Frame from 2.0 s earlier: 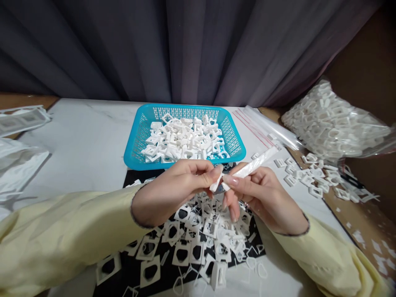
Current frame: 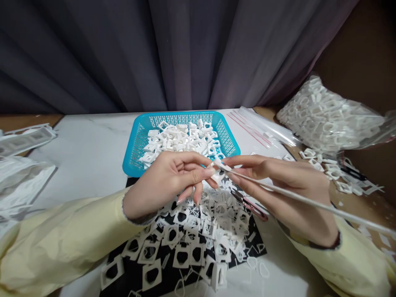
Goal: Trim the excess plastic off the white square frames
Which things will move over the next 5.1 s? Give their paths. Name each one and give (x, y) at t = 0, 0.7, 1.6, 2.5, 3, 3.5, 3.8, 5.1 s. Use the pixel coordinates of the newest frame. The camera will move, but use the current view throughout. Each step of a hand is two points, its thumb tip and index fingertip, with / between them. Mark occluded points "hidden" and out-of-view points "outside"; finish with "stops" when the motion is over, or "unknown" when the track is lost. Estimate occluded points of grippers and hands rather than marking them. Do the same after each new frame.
white-handled craft knife: (300, 199) (295, 222) (269, 227) (298, 202) (318, 184) (312, 203) (311, 217) (273, 229)
white square plastic frame: (217, 169) (215, 186) (214, 182) hidden hidden hidden hidden hidden
white square plastic frame: hidden hidden hidden hidden hidden (216, 183) (214, 173) (216, 188)
left hand: (218, 172)/(217, 176) (216, 181)/(212, 196) (216, 178)/(213, 186) (198, 171)/(196, 180) (203, 187)/(197, 191) (226, 192)/(216, 185) (220, 176)/(217, 176) (218, 180)/(214, 190)
right hand: (238, 182)/(245, 196) (236, 191)/(230, 195) (231, 187)/(229, 195) unknown

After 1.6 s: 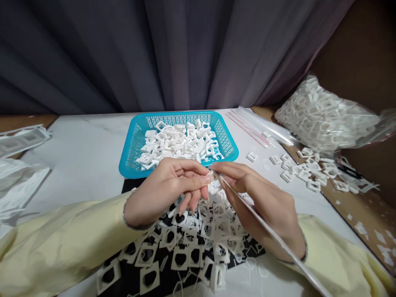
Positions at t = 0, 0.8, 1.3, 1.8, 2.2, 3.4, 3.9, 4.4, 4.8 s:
white-handled craft knife: (267, 229) (296, 203) (316, 185) (310, 204) (309, 218) (271, 230) (302, 235) (263, 243) (259, 237)
white square plastic frame: hidden hidden hidden (214, 184) (212, 174) (214, 189) stops
left hand: (214, 179)/(212, 187) (196, 172)/(194, 181) (202, 188)/(196, 192) (225, 193)/(215, 187) (219, 177)/(215, 177) (216, 181)/(212, 192) (217, 183)/(215, 192) (215, 183)/(211, 195) (214, 181)/(211, 191)

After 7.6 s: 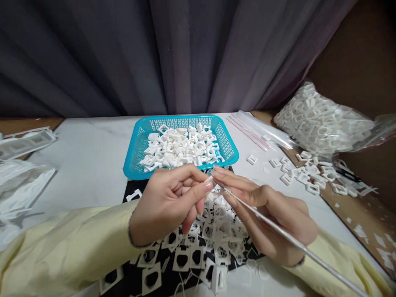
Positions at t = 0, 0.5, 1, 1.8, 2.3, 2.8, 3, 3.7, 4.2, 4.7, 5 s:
white-handled craft knife: (282, 232) (267, 235) (265, 232) (279, 200) (279, 191) (280, 207) (278, 214) (252, 246) (294, 220) (297, 176) (255, 163)
white square plastic frame: (214, 188) (213, 189) (214, 189) (208, 163) (209, 169) (205, 188) (206, 186) (206, 185) (208, 186) (207, 185) (208, 188)
left hand: (213, 185)/(208, 198) (212, 185)/(207, 200) (212, 186)/(210, 198) (210, 164)/(205, 162) (211, 168)/(205, 168) (219, 175)/(215, 197) (216, 171)/(213, 194) (213, 172)/(216, 187) (213, 171)/(212, 191) (214, 169)/(208, 194) (214, 172)/(205, 197)
right hand: (229, 205)/(231, 209) (229, 204)/(227, 207) (229, 201)/(231, 208) (228, 184)/(236, 191) (227, 183)/(232, 190) (226, 193)/(234, 201) (229, 192)/(234, 201) (228, 201)/(223, 206) (236, 194)/(244, 204) (236, 181)/(247, 189) (225, 183)/(219, 191)

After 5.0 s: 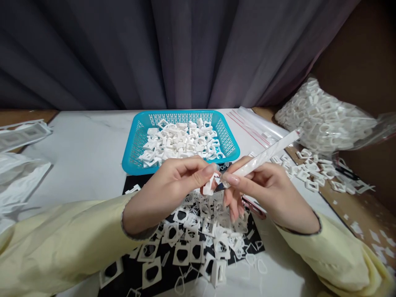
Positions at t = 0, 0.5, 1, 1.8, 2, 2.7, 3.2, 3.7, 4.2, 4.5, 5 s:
white-handled craft knife: (261, 159) (313, 225) (265, 223) (295, 243) (297, 240) (302, 241) (295, 240) (295, 241) (295, 241) (301, 239) (266, 208)
red-handled thread snips: (252, 208) (252, 208) (245, 202) (242, 206) (241, 206) (242, 210) (238, 206) (237, 205) (237, 205) (242, 202) (245, 190)
white square plastic frame: (211, 184) (207, 179) (206, 177) (213, 189) (213, 191) (213, 193) (212, 192) (211, 192) (211, 192) (206, 176) hidden
left hand: (217, 168)/(207, 193) (214, 163)/(215, 188) (212, 162)/(217, 184) (217, 174)/(223, 189) (217, 176)/(223, 190) (218, 178)/(225, 191) (217, 178)/(225, 189) (218, 178)/(225, 190) (218, 178)/(225, 190) (212, 162)/(212, 175) (176, 134)/(177, 136)
right hand: (229, 179)/(222, 187) (273, 182)/(257, 164) (250, 209)/(241, 200) (240, 220)/(231, 197) (242, 221)/(230, 198) (244, 224)/(231, 203) (241, 222)/(228, 202) (241, 219)/(228, 201) (241, 220)/(229, 200) (244, 212)/(234, 194) (249, 197)/(249, 180)

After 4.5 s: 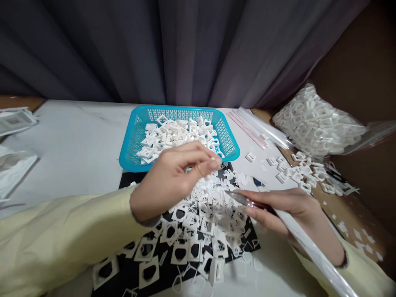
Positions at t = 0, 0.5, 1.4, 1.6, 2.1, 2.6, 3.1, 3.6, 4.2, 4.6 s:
white-handled craft knife: (303, 238) (264, 208) (244, 217) (241, 210) (243, 213) (245, 215) (242, 220) (293, 206) (284, 229) (275, 242)
red-handled thread snips: (249, 202) (246, 189) hidden hidden hidden hidden hidden hidden hidden hidden
white square plastic frame: hidden hidden (213, 190) (215, 181) (217, 183) (228, 196) (225, 197) (210, 195) (214, 193) (215, 194)
left hand: (218, 161)/(217, 174) (180, 131)/(179, 133) (224, 196)/(209, 200) (227, 186)/(218, 192) (227, 188)/(223, 188) (233, 190)/(222, 196) (236, 198)/(222, 206) (227, 183)/(229, 200) (228, 181)/(226, 197) (228, 184)/(233, 195)
right hand: (247, 212)/(237, 194) (248, 197)/(248, 180) (225, 210)/(221, 183) (225, 199)/(221, 178) (226, 192)/(224, 183) (227, 202)/(230, 183) (228, 205)/(224, 195) (245, 191)/(237, 182) (238, 207)/(236, 209) (235, 205)/(229, 212)

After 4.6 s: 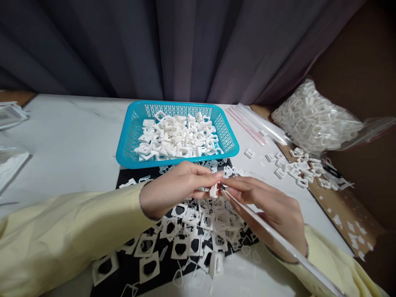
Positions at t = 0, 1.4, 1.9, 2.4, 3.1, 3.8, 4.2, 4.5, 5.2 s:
white-handled craft knife: (275, 236) (293, 221) (301, 211) (319, 203) (313, 205) (290, 178) (289, 175) (289, 178) (314, 210)
white square plastic frame: (215, 190) (218, 193) (217, 186) (222, 170) (225, 190) (221, 182) (222, 184) (221, 184) (225, 182)
left hand: (228, 180)/(233, 190) (230, 183)/(235, 196) (227, 162)/(231, 191) (229, 172)/(222, 175) (228, 178)/(224, 189) (226, 172)/(222, 186) (227, 176)/(224, 185) (227, 176)/(221, 186) (231, 176)/(229, 182)
right hand: (235, 201)/(229, 207) (237, 201)/(248, 210) (239, 195)/(250, 205) (251, 180)/(250, 169) (240, 180)/(250, 192) (238, 174)/(246, 186) (237, 170)/(250, 188) (235, 172)/(249, 189) (245, 183)/(256, 199)

